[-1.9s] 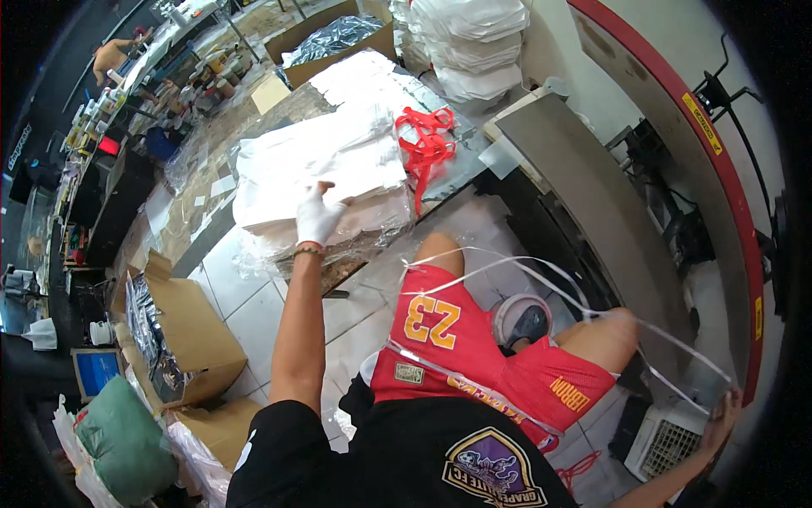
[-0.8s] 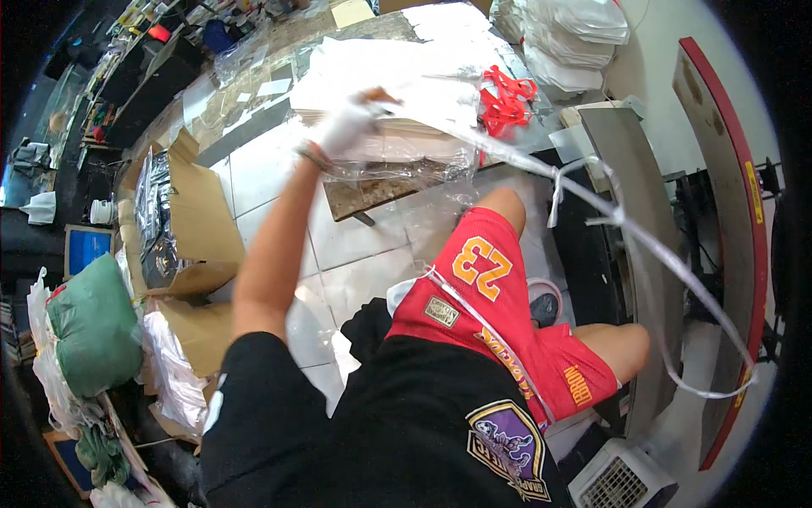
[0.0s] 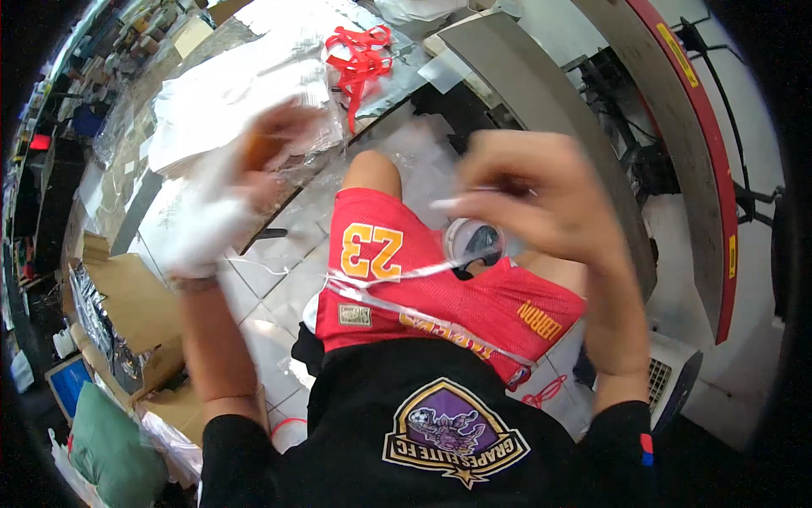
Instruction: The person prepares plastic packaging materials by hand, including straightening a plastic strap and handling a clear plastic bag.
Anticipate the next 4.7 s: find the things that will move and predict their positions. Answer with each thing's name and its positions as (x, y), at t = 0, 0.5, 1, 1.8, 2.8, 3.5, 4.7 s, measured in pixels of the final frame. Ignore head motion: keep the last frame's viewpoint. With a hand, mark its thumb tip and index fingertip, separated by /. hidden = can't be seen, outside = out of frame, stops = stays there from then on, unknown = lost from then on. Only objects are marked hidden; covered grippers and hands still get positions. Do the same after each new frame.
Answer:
white knotted plastic strap: (438, 264) (442, 165) (454, 181) (461, 183) (502, 73) (508, 181) (511, 176)
left hand: (268, 172)/(281, 117) (457, 194)/(434, 203) (453, 200)/(446, 201) (459, 195)/(447, 199) (445, 188)/(430, 197) (449, 183)/(424, 207) (332, 136)/(302, 94)
right hand: (480, 194)/(485, 184) (437, 138)/(436, 144) (429, 185)/(434, 182) (433, 183)/(435, 178) (609, 27)/(609, 19) (535, 201)/(531, 139) (618, 203)/(616, 203)

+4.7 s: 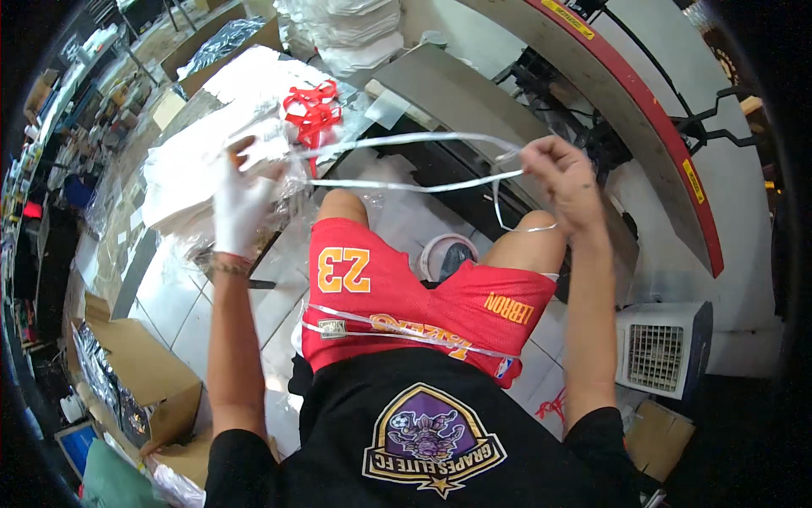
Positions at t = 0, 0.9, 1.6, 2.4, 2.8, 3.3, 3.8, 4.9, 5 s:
white knotted plastic strap: (425, 163) (458, 205) (433, 232) (426, 230) (441, 213) (471, 189) (535, 231) (501, 236) (490, 238)
left hand: (287, 169)/(262, 140) (440, 215)/(442, 229) (411, 211)/(406, 220) (430, 212)/(432, 215) (369, 206)/(365, 225) (247, 208)/(244, 221) (362, 210)/(373, 197) (312, 180)/(309, 196) (274, 174)/(272, 190)
right hand: (527, 155)/(528, 157) (467, 177)/(467, 146) (458, 198)/(448, 201) (450, 220)/(445, 194) (498, 199)/(498, 188) (649, 197)/(645, 196) (698, 237)/(694, 233) (668, 279)/(666, 283) (673, 293)/(672, 291)

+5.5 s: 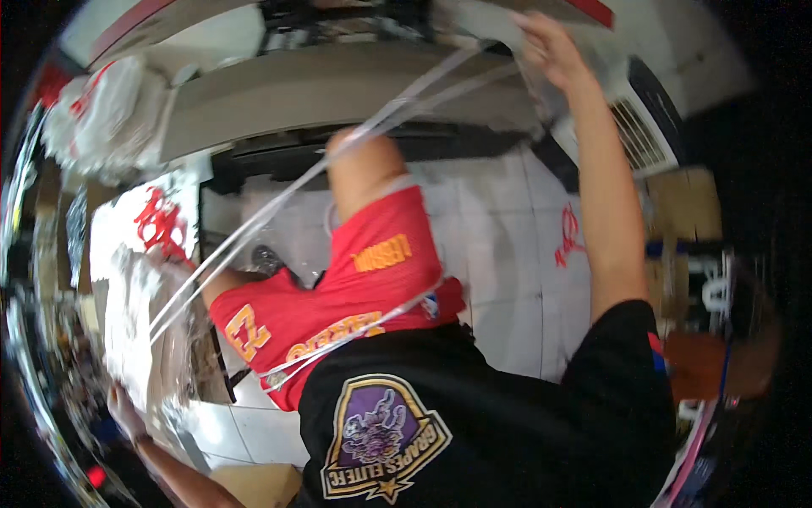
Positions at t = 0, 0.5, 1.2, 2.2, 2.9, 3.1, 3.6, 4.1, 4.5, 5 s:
white knotted plastic strap: (336, 155) (308, 142) (147, 401) (263, 368) (219, 330) (249, 309) (179, 403) (203, 376) (205, 299) (202, 251)
white plastic strap: (355, 334) (355, 334) (355, 334) (355, 334) (355, 334) (332, 318) (202, 368) (216, 361) hidden hidden
left hand: (114, 385)/(123, 385) (102, 424)/(99, 421) outside (310, 469)/(310, 475) (231, 384)/(214, 380) (261, 368)/(254, 360) (163, 477)/(164, 477) outside (191, 424)/(169, 408) (213, 269)/(219, 266)
right hand: (523, 22)/(516, 19) (606, 90)/(599, 97) outside/(434, 5) (330, 182)/(335, 168) (262, 263)/(272, 253) (336, 351)/(339, 334) (277, 201)/(296, 195) (255, 183)/(270, 174) (201, 253)/(210, 247) (206, 248)/(213, 244)

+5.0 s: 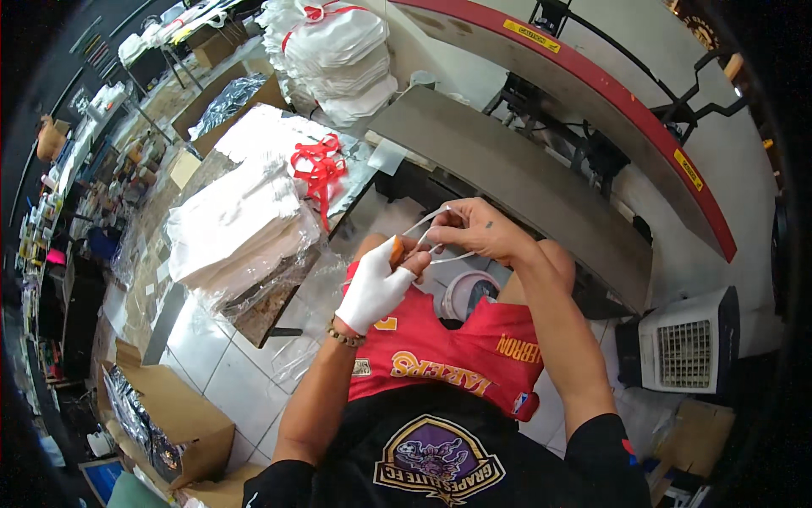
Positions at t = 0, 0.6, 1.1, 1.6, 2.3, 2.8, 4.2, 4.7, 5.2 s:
white knotted plastic strap: (425, 235) (398, 257) (401, 265) (395, 271) (386, 280) (387, 290) (434, 268) (439, 308) (456, 310)
left hand: (428, 255)/(425, 255) (392, 263)/(389, 270) (403, 268)/(399, 275) (393, 273)/(383, 283) (383, 292)/(389, 278) (390, 289)/(388, 291) (310, 300)/(305, 305) (257, 298)/(259, 302) (311, 299)/(312, 305)
right hand: (433, 236)/(434, 237) (426, 233)/(408, 238) (417, 256)/(408, 256) (423, 266)/(414, 256) (400, 280)/(405, 262) (396, 305)/(401, 298) (612, 230)/(604, 226) (684, 255)/(681, 249) (640, 283)/(634, 276)

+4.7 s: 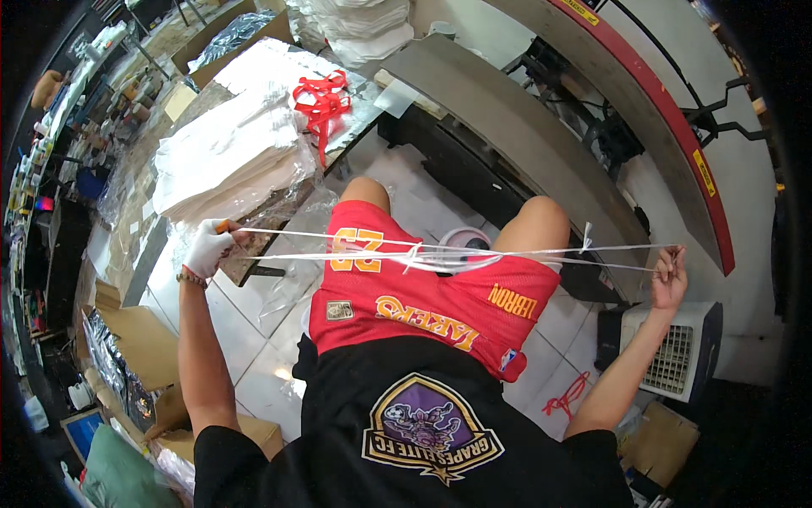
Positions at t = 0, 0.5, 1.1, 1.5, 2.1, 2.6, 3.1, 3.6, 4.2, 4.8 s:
white knotted plastic strap: (438, 254) (455, 260) (375, 214) (394, 155) (429, 194) (399, 229) (384, 230) (384, 231) (381, 239) (378, 237)
left hand: (242, 230)/(243, 235) (300, 232)/(301, 239) (293, 183)/(317, 158) (261, 173)/(266, 173) (388, 208)/(389, 199) (338, 175)/(335, 187) (271, 202)/(257, 167) (384, 233)/(374, 207) (375, 240)/(370, 234) (370, 248)/(366, 239)
right hand: (685, 252)/(683, 245) (640, 269)/(633, 260) (387, 205)/(379, 233) (484, 110)/(477, 129) (480, 124)/(467, 115) (406, 236)/(405, 238) (401, 244)/(394, 228) (396, 251)/(387, 235) (383, 231)/(380, 226) (394, 209)/(396, 208)

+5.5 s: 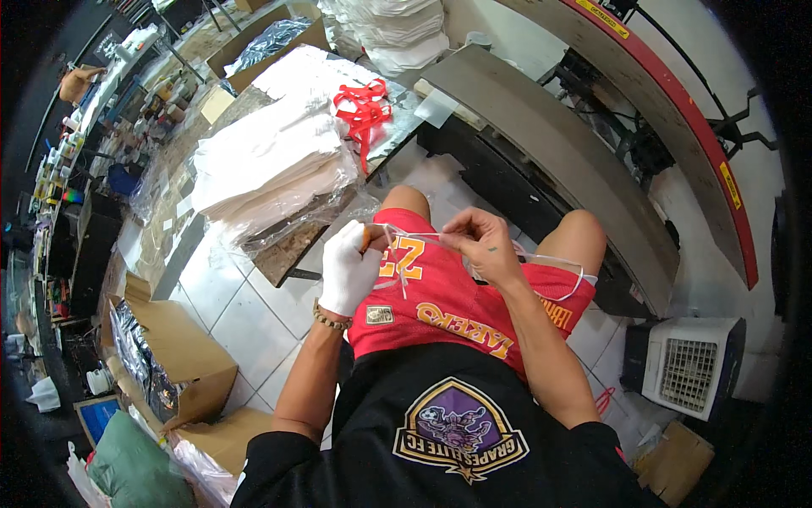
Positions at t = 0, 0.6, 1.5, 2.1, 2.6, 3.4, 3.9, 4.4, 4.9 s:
white knotted plastic strap: (409, 237) (410, 226) (407, 244) (409, 243) (417, 259) (420, 271) (425, 249) (433, 253) (435, 252)
left hand: (389, 237)/(390, 234) (402, 243)/(401, 237) (395, 252)/(397, 245) (400, 256)/(401, 248) (406, 266)/(410, 260) (417, 274)/(416, 270) (387, 260)/(386, 254) (416, 249)/(413, 245) (413, 270)/(406, 277)
right hand: (443, 238)/(447, 233) (411, 236)/(417, 239) (417, 248)/(414, 242) (414, 252)/(414, 251) (427, 260)/(426, 253) (432, 268)/(434, 269) (453, 246)/(454, 248) (448, 247)/(453, 242) (461, 239)/(462, 233)

